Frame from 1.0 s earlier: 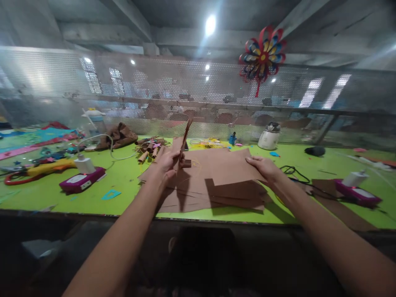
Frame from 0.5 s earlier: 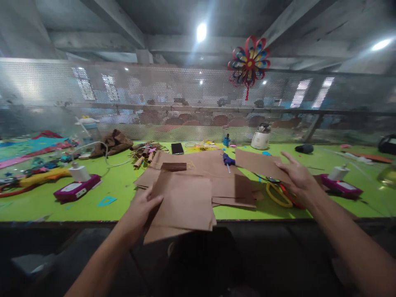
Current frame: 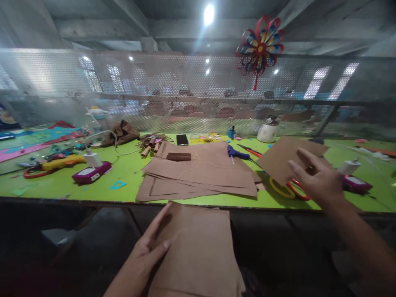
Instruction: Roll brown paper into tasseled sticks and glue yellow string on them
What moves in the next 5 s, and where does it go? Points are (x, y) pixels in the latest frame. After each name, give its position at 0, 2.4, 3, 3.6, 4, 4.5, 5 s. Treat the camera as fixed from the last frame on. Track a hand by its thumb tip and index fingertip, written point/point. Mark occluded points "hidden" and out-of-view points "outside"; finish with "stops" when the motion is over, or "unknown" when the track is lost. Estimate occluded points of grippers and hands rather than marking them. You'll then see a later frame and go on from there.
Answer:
stack of brown paper squares: (198, 252) (202, 199) (196, 202) stops
single brown paper square: hidden hidden (235, 177) (238, 176) (227, 172) (216, 172) (215, 172)
left hand: (171, 239)/(169, 212) (202, 209)/(203, 184) (193, 203)/(212, 194) (206, 158)/(208, 157) (211, 153)/(219, 155) (207, 157)/(207, 157) (203, 154)/(203, 156)

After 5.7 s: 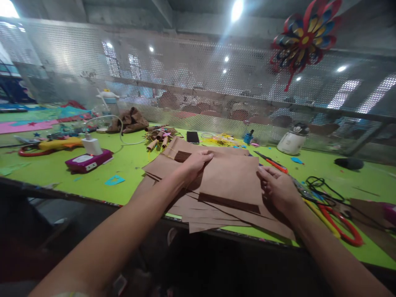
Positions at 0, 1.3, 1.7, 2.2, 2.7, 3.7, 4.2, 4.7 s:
single brown paper square: (231, 179) (271, 149) (273, 148) (226, 174) (218, 206) (240, 173) (245, 165) (239, 175)
dark brown paper tassel strip: (182, 156) (197, 148) (218, 130) (231, 125) (199, 116) (160, 106) (224, 106) (257, 132)
yellow string: hidden (208, 167) (224, 167) hidden hidden (207, 147) (239, 113) (290, 221)
left hand: (216, 156)/(219, 158) (201, 151)/(197, 152) (221, 134)/(220, 135) (231, 133)/(231, 132) (215, 112)/(216, 116) (170, 118)/(175, 118) (225, 115)/(229, 114) (250, 132)/(248, 133)
right hand: (257, 169)/(257, 173) (271, 167)/(274, 164) (275, 164)/(272, 158) (224, 182)/(217, 177) (235, 175)/(222, 153) unknown

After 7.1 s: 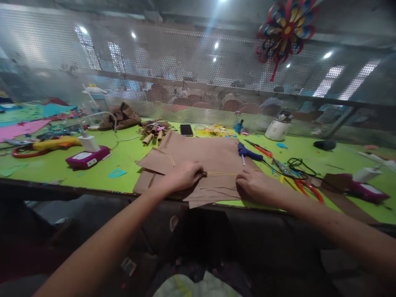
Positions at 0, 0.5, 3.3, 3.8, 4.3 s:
yellow string: (222, 174) (222, 170) (217, 173) (217, 172) (229, 178)
right hand: (240, 186)/(242, 189) (243, 185)/(243, 185) (236, 173)/(232, 167) (235, 171)/(236, 174) (257, 173)/(257, 174)

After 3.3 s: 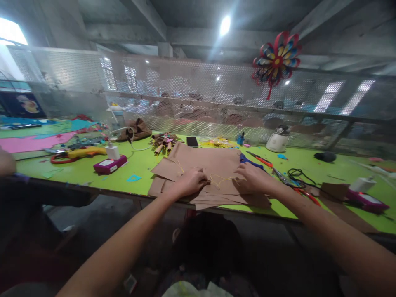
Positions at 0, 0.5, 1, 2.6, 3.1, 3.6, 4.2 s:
dark brown paper tassel strip: (205, 182) (205, 183) (206, 180) (200, 175) (200, 178) (199, 179) (210, 176)
yellow string: (222, 180) (222, 178) (232, 184) (175, 164) (154, 187) (169, 182) (221, 178)
left hand: (210, 182)/(209, 183) (210, 183)/(207, 183) (211, 179)/(208, 182) (153, 162)/(156, 163) unknown
right hand: (238, 179)/(235, 175) (238, 179)/(239, 181) (258, 181)/(258, 181) (214, 181)/(215, 182) (213, 182)/(214, 182) stops

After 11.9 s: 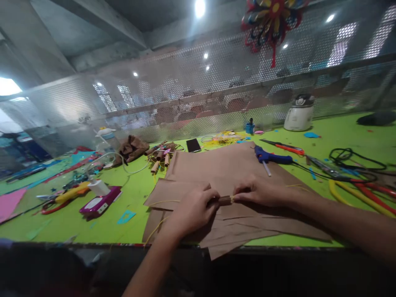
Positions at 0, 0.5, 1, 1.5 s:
right hand: (234, 199)/(233, 203) (241, 202)/(243, 208) (239, 193)/(238, 196) (237, 195)/(229, 195)

